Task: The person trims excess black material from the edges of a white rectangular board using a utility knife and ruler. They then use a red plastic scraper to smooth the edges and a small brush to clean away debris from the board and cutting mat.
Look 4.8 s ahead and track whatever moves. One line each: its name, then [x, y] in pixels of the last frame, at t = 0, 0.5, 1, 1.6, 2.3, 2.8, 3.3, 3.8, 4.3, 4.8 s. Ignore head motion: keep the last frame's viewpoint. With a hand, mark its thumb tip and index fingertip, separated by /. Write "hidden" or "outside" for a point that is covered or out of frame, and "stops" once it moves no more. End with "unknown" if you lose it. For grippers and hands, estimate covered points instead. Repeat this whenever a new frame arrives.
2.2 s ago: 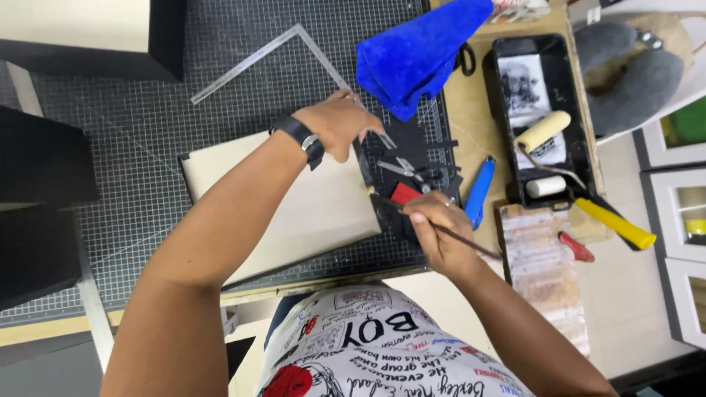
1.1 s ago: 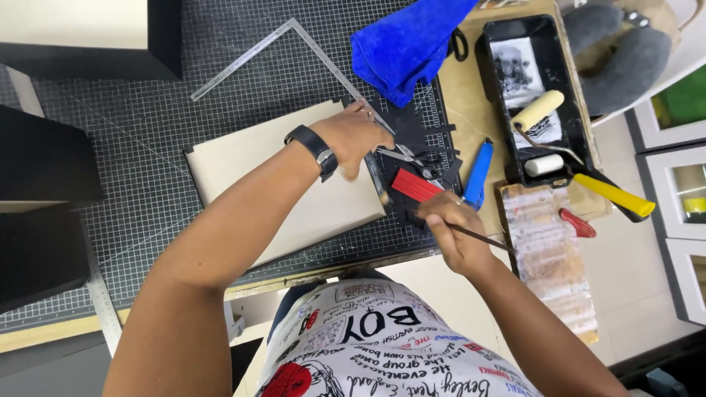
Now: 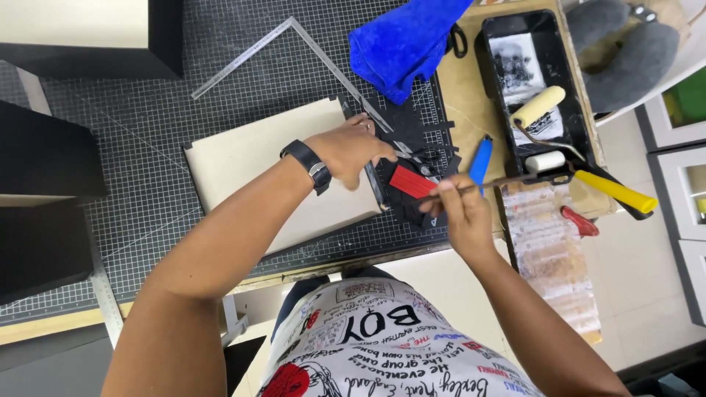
thin brown-handled paintbrush: [461, 191] [456, 183] [465, 199] [454, 168] [450, 141] [455, 150] [462, 164] [466, 171] [463, 198] [462, 202]
left hand: [348, 180]/[388, 164] [348, 181]/[388, 162] [341, 162]/[380, 144] [341, 161]/[381, 150] [343, 162]/[382, 152] [346, 174]/[385, 161] [354, 188]/[394, 174] [356, 192]/[398, 179] [357, 199]/[401, 179] [357, 200]/[401, 179]
right hand: [444, 182]/[432, 196] [440, 175]/[429, 189] [445, 189]/[429, 192] [451, 155]/[437, 172] [434, 133]/[423, 146] [444, 141]/[433, 154] [452, 156]/[440, 169] [451, 166]/[439, 177] [446, 192]/[434, 200] [445, 199]/[434, 207]

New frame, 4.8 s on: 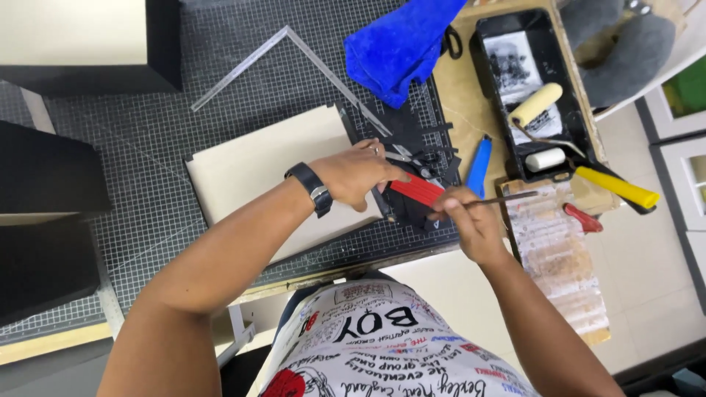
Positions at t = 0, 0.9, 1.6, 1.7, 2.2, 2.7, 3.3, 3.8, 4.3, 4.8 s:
thin brown-handled paintbrush: [463, 205] [444, 140] [557, 57] [543, 55] [521, 44] [402, 125] [388, 120] [386, 112] [392, 119] [395, 75]
left hand: [359, 207]/[401, 183] [341, 163]/[377, 128] [331, 129]/[356, 83] [327, 128]/[352, 83] [328, 128]/[346, 85] [326, 122]/[351, 80] stops
right hand: [446, 203]/[436, 211] [417, 136]/[413, 148] [552, 42]/[541, 51] [540, 46]/[535, 53] [512, 37]/[506, 46] [380, 116]/[370, 126] [367, 112]/[368, 130] [365, 101]/[357, 115] [374, 112]/[370, 130] [381, 65]/[373, 85]

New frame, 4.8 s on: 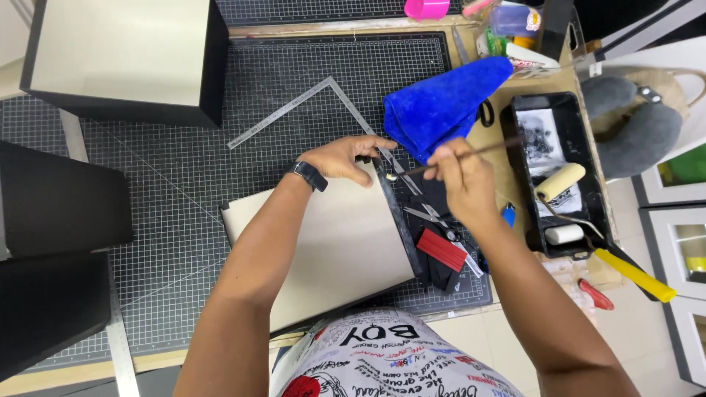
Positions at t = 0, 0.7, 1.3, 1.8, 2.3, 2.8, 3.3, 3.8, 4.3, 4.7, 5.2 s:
thin brown-handled paintbrush: [455, 158] [462, 159] [444, 168] [449, 186] [450, 178] [462, 150] [453, 46] [445, 153] [464, 180] [446, 152] [430, 123]
left hand: [368, 184]/[396, 146] [368, 184]/[395, 146] [368, 184]/[396, 146] [369, 184]/[395, 146] [368, 184]/[395, 146] [369, 183]/[395, 146] [367, 183]/[395, 144] [374, 157]/[389, 151] [372, 147]/[391, 141] stops
right hand: [443, 147]/[430, 162] [447, 150]/[436, 168] [427, 168]/[420, 184] [433, 180]/[427, 195] [431, 177]/[425, 194] [442, 143]/[431, 161] outside/[472, 9] [434, 148]/[433, 164] [436, 177]/[428, 191] [422, 151]/[417, 166] [406, 122]/[404, 136]

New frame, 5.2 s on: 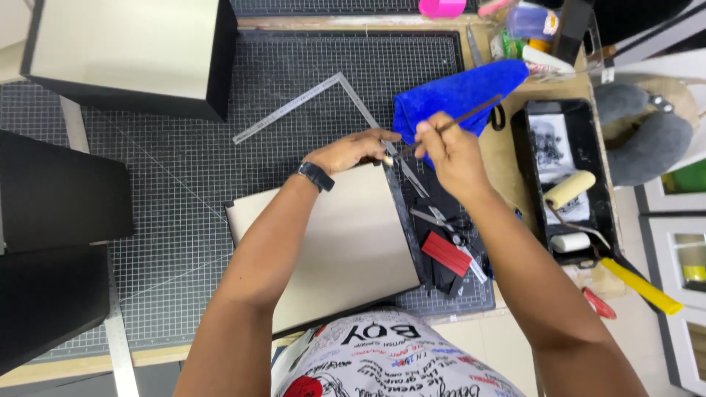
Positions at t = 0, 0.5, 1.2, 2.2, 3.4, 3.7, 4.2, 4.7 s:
thin brown-handled paintbrush: [446, 127] [437, 124] [443, 109] [454, 138] [491, 227] [485, 206] [482, 190] [470, 212]
left hand: [383, 148]/[402, 138] [382, 145]/[397, 136] [382, 143]/[392, 125] [379, 144]/[388, 124] [404, 153]/[420, 142] [423, 178]/[430, 172] [415, 172]/[425, 158] [411, 162]/[424, 148]
right hand: [421, 125]/[418, 139] [414, 123]/[414, 139] [420, 108]/[417, 125] [440, 131]/[435, 142] [468, 227]/[461, 240] [462, 201]/[454, 218] [461, 184]/[451, 196] [448, 213]/[448, 229]

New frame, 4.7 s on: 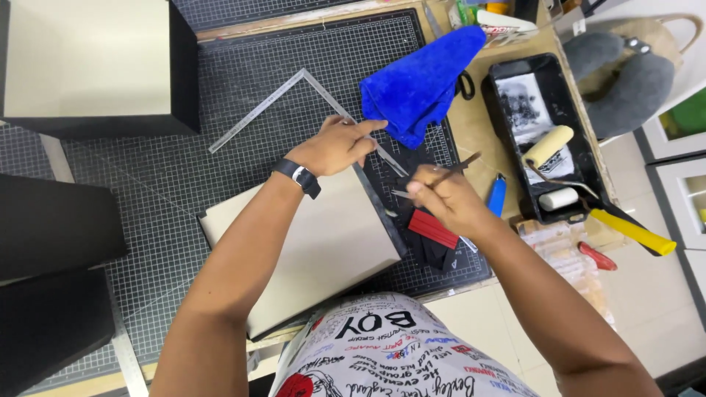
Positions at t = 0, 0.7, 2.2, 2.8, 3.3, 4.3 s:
thin brown-handled paintbrush: [438, 182] [457, 209] [556, 215] stops
red plastic scraper: [434, 229] [434, 229] [434, 229] [431, 224] [425, 215] [393, 213]
left hand: [372, 142]/[387, 127] [392, 175]/[401, 161] [341, 220]/[346, 200] [346, 225]/[342, 204] [348, 222]/[341, 199] [352, 218]/[340, 190]
right hand: [412, 185]/[417, 202] [442, 212]/[431, 225] [480, 251]/[469, 228] [424, 234]/[430, 210] [422, 214]/[421, 196] [390, 220]/[388, 213]

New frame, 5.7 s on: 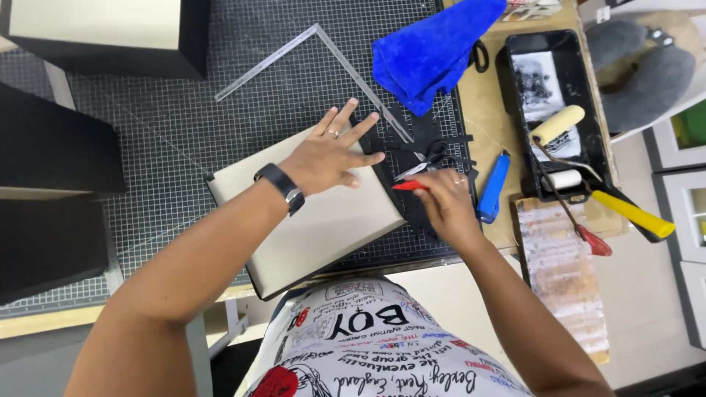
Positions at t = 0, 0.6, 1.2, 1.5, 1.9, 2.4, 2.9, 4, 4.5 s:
red plastic scraper: [413, 186] [394, 209] [400, 218] [399, 203] [360, 138] [363, 129] [388, 120] [411, 211] [351, 123]
left hand: [358, 185]/[383, 161] [351, 173]/[372, 160] [351, 173]/[371, 162] [358, 152]/[371, 131] [333, 139]/[348, 125] [318, 136]/[328, 89] [321, 133]/[328, 87] [335, 134]/[340, 96] [331, 135]/[335, 95]
right hand: [415, 191]/[407, 177] [413, 211]/[388, 205] [419, 220]/[396, 215] [414, 201]/[395, 197] [367, 133]/[355, 133] [370, 126]/[359, 128] [385, 122]/[382, 110] [409, 221]/[406, 213] [363, 125]/[346, 113]

